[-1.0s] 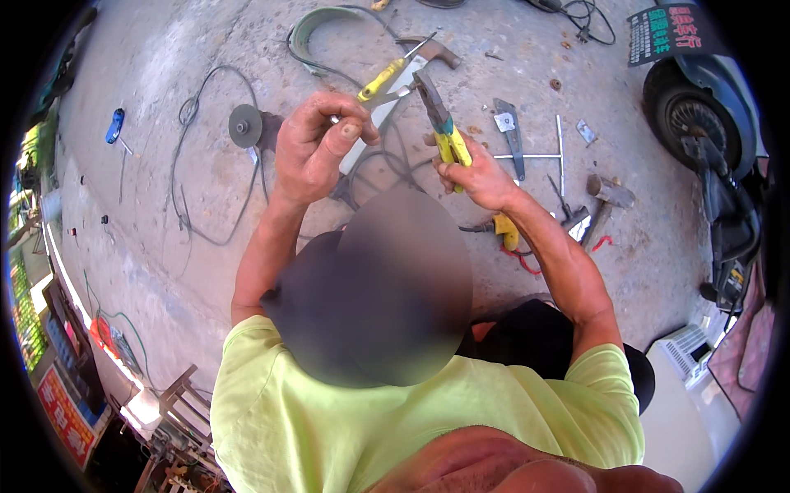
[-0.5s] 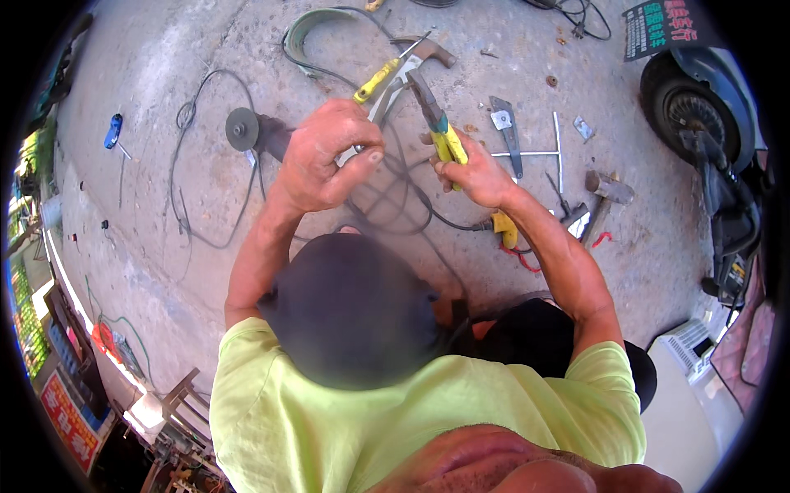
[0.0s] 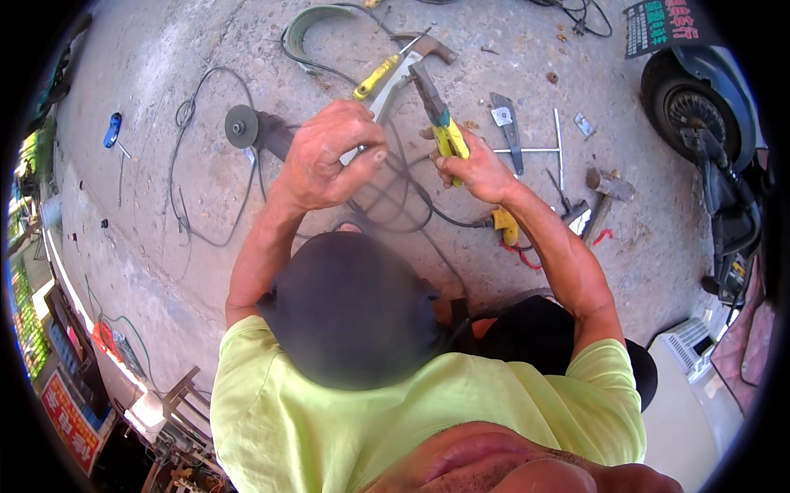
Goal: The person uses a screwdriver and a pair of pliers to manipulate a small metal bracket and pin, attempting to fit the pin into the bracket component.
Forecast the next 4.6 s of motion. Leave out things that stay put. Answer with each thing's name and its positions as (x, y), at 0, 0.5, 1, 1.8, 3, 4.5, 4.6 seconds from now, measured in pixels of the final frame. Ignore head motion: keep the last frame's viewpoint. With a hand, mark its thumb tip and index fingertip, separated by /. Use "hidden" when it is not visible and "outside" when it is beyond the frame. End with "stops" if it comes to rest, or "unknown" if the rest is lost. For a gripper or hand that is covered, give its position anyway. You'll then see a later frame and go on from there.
yellow-handled pliers: (442, 120) (441, 123) (429, 145) (445, 121) (430, 134) (417, 156) (416, 154)
bent metal strip bracket: (379, 108) (374, 109) (348, 84) (390, 109) (396, 169) stops
small metal pin: hidden hidden hidden (413, 89) (386, 113) hidden hidden
left hand: (380, 151)/(378, 142) (356, 136)/(363, 131) (315, 35)/(329, 46) (383, 117)/(393, 107) (395, 114)/(383, 95) (374, 120)/(386, 134) (377, 119)/(387, 133)
right hand: (441, 164)/(425, 136) (444, 163)/(434, 132) (434, 185)/(418, 161) (451, 151)/(449, 127) (432, 176)/(417, 152) (425, 191)/(419, 157) (426, 190)/(419, 158)

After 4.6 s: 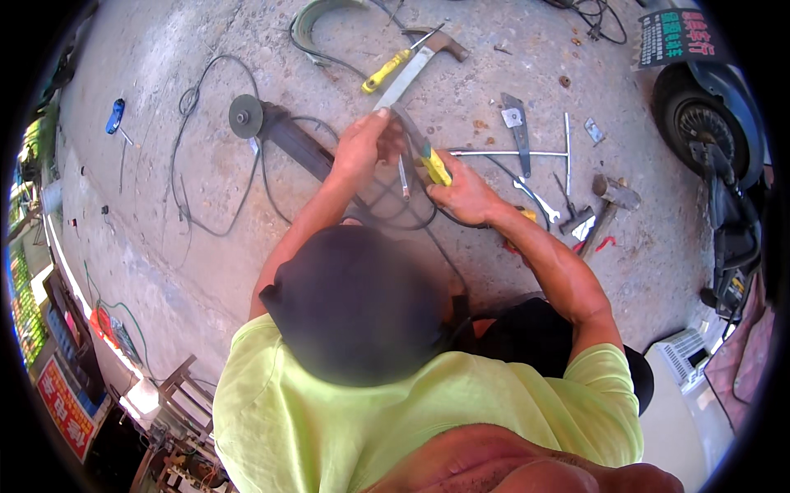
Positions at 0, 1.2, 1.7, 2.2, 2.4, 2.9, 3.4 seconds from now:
yellow-handled pliers: (425, 152) (452, 132) (475, 128) (473, 127) (473, 127) (473, 127) (455, 137)
small metal pin: hidden hidden hidden hidden hidden (426, 54) (431, 94)
left hand: (386, 114)/(396, 128) (406, 86)/(399, 86) (423, 53)/(422, 45) (423, 54)/(417, 46) (422, 54)/(417, 47) (425, 58)/(424, 48) (440, 99)/(436, 93)
right hand: (432, 189)/(427, 155) (446, 171)/(440, 147) (463, 165)/(457, 145) (463, 165)/(456, 144) (462, 164)/(454, 144) (461, 162)/(453, 143) (445, 171)/(444, 150)

